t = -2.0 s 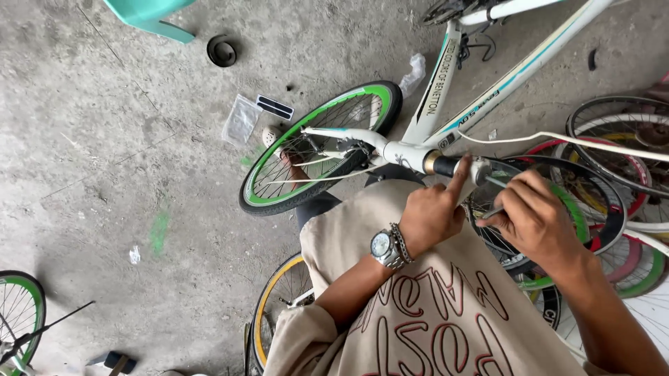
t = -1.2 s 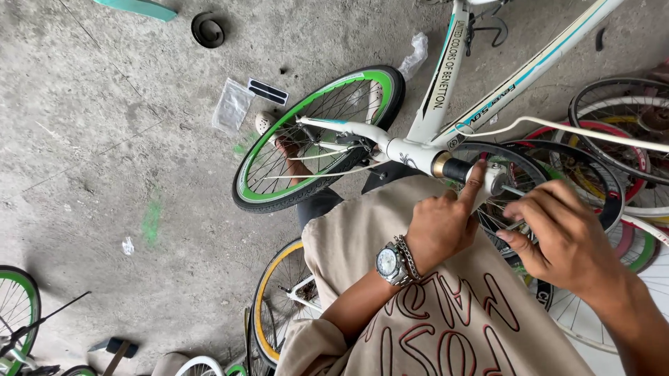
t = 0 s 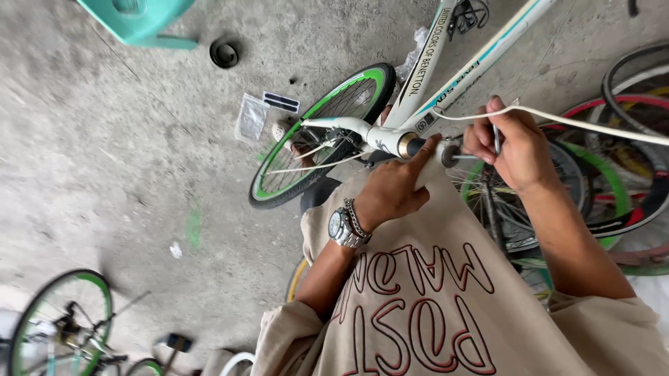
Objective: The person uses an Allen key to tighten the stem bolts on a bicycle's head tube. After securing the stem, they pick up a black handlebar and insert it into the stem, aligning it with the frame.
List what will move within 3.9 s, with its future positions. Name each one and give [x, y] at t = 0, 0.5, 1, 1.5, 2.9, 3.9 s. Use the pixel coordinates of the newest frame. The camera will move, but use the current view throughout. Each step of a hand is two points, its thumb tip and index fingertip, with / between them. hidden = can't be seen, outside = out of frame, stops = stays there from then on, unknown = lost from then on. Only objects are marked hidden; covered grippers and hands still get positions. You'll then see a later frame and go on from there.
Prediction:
silver Allen key: [494, 144] [484, 135] [478, 154] [470, 182] [465, 158] hidden
white bicycle with green rims: [431, 109] [447, 110] [456, 101] [458, 105] [456, 99] [467, 88]
left hand: [422, 196]/[439, 136] [411, 184]/[419, 126] [418, 186]/[425, 130] [422, 190]/[432, 133] [413, 190]/[421, 132] [421, 176]/[429, 120]
right hand: [490, 105]/[489, 140] [485, 95]/[486, 109] [509, 140]/[498, 145] [492, 198]/[489, 206] [491, 168]/[457, 175] [527, 92]/[523, 67]

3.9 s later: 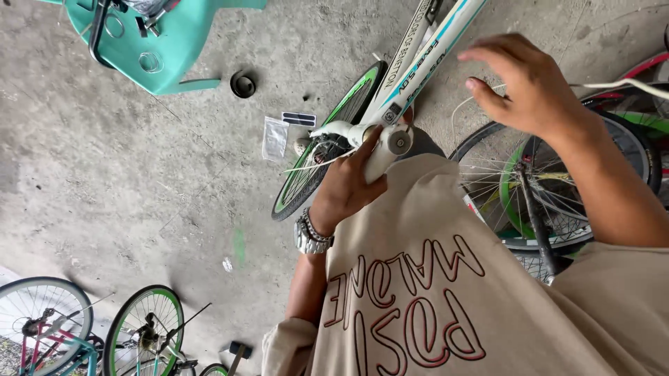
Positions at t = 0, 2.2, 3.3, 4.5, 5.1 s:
white bicycle with green rims: [411, 86] [361, 54] [349, 133] [400, 99] [390, 97]
left hand: [383, 179]/[379, 124] [294, 152]/[278, 132] [257, 241]/[262, 219] [320, 174]/[323, 173] [299, 169]/[311, 181]
right hand: [471, 80]/[462, 55] [390, 87]/[391, 92] [321, 214]/[298, 179] [336, 223]/[333, 205] [339, 220]/[332, 207]

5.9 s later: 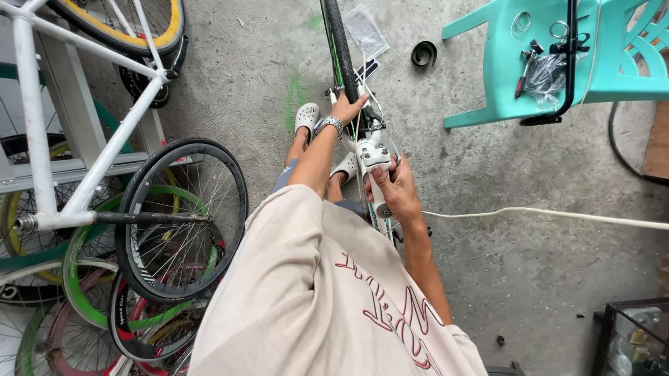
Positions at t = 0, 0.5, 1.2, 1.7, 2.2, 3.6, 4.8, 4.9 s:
silver Allen key: [396, 150] [417, 160] [373, 217] [381, 217] [374, 212] [385, 217] [368, 214] [367, 213]
white bicycle with green rims: [386, 219] [379, 221] [364, 237] [354, 229] [362, 232] [377, 236] [363, 219] [364, 220]
left hand: [369, 93]/[350, 89] [366, 142]/[378, 131] [373, 158]/[377, 150] [374, 157]/[375, 143] [375, 183]/[383, 171] [387, 194]/[392, 180] [376, 175]/[368, 185] [376, 174]/[367, 185]
right hand: [375, 164]/[379, 165] [421, 170]/[415, 190] [372, 228]/[384, 244] [372, 225]/[396, 237] [372, 218]/[387, 230] [371, 226]/[381, 233] [365, 206]/[370, 224] [363, 207]/[362, 222]

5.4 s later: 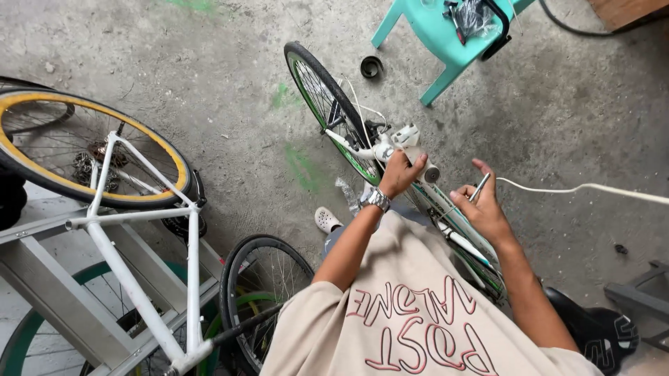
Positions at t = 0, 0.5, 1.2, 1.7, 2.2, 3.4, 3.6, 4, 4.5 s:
silver Allen key: [479, 188] [463, 169] [494, 163] [465, 193] [471, 176] [465, 153] [456, 158] [452, 159] [447, 160]
white bicycle with green rims: [439, 205] [455, 202] [452, 194] [448, 197] [451, 195] [497, 174] [489, 178] stops
left hand: [430, 153]/[412, 169] [426, 121]/[422, 110] [423, 126]/[414, 131] [421, 130]/[412, 134] [372, 156]/[379, 160] [462, 166]/[455, 147] [459, 169]/[451, 152] [455, 164]/[451, 156] [460, 156]/[455, 156]
right hand: [454, 193]/[474, 161] [440, 178]/[458, 162] [484, 174]/[476, 170] [459, 200]/[449, 204] [455, 185]/[453, 186] [465, 152]/[467, 157] [459, 154]/[464, 157] [453, 154]/[455, 158] [449, 152]/[459, 160]

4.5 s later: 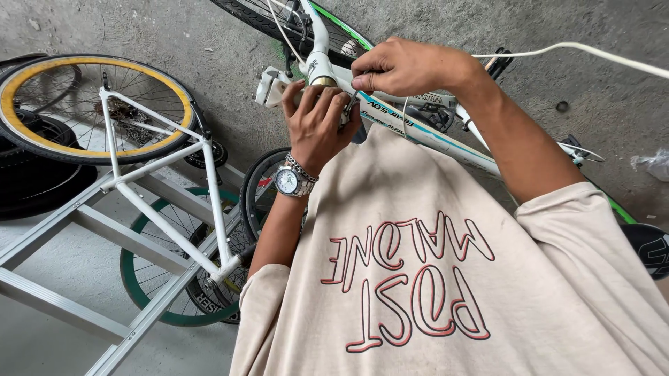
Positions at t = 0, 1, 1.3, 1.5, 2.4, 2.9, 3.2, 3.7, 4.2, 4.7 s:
silver Allen key: [354, 95] [360, 83] [366, 81] [368, 83] [366, 83] [359, 88] [366, 82] [357, 82] [353, 80] [362, 72]
white bicycle with green rims: [399, 122] [415, 132] [425, 134] [430, 136] [427, 136] [398, 124] [397, 121] [373, 129] [380, 124] [384, 115]
left hand: [355, 96]/[346, 99] [352, 101]/[344, 99] [353, 104]/[345, 112] [354, 104]/[347, 106] [352, 99]/[346, 106] [351, 99]/[341, 112] [355, 97]/[342, 111] [344, 104]/[335, 117] [348, 98]/[338, 109] [347, 94]/[335, 108]
right hand: [354, 83]/[375, 88] [349, 95]/[353, 97] [356, 92]/[352, 87] [355, 94]/[352, 91] [356, 92]/[355, 92] [354, 79]/[351, 83] [349, 60]/[336, 52] [374, 107]/[389, 114] [335, 63]/[343, 61] [372, 58]/[374, 70]

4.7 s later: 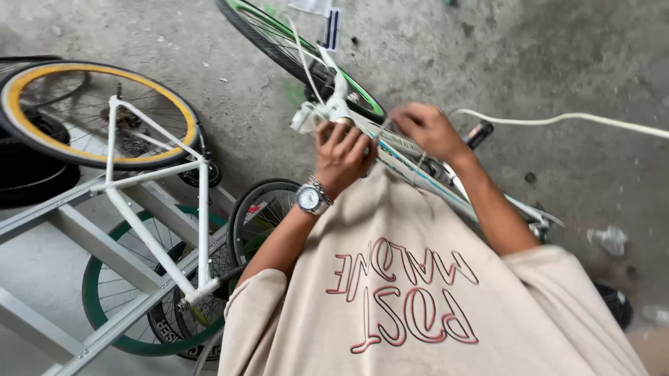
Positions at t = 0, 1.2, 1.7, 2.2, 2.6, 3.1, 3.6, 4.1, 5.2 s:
silver Allen key: [386, 125] [376, 129] [388, 123] [391, 132] [391, 131] [385, 133] [385, 132] [395, 136] [387, 128]
white bicycle with green rims: [402, 161] [398, 175] [405, 168] [404, 157] [401, 162] [400, 160] [398, 158] [402, 156] [385, 173]
right hand: [396, 116]/[395, 125] [367, 105]/[374, 117] [398, 118]/[390, 120] [413, 145]/[408, 127] [415, 158]/[404, 145] [415, 155]/[393, 124] [403, 155]/[392, 134] [402, 146]/[395, 146] [381, 103]/[385, 122]

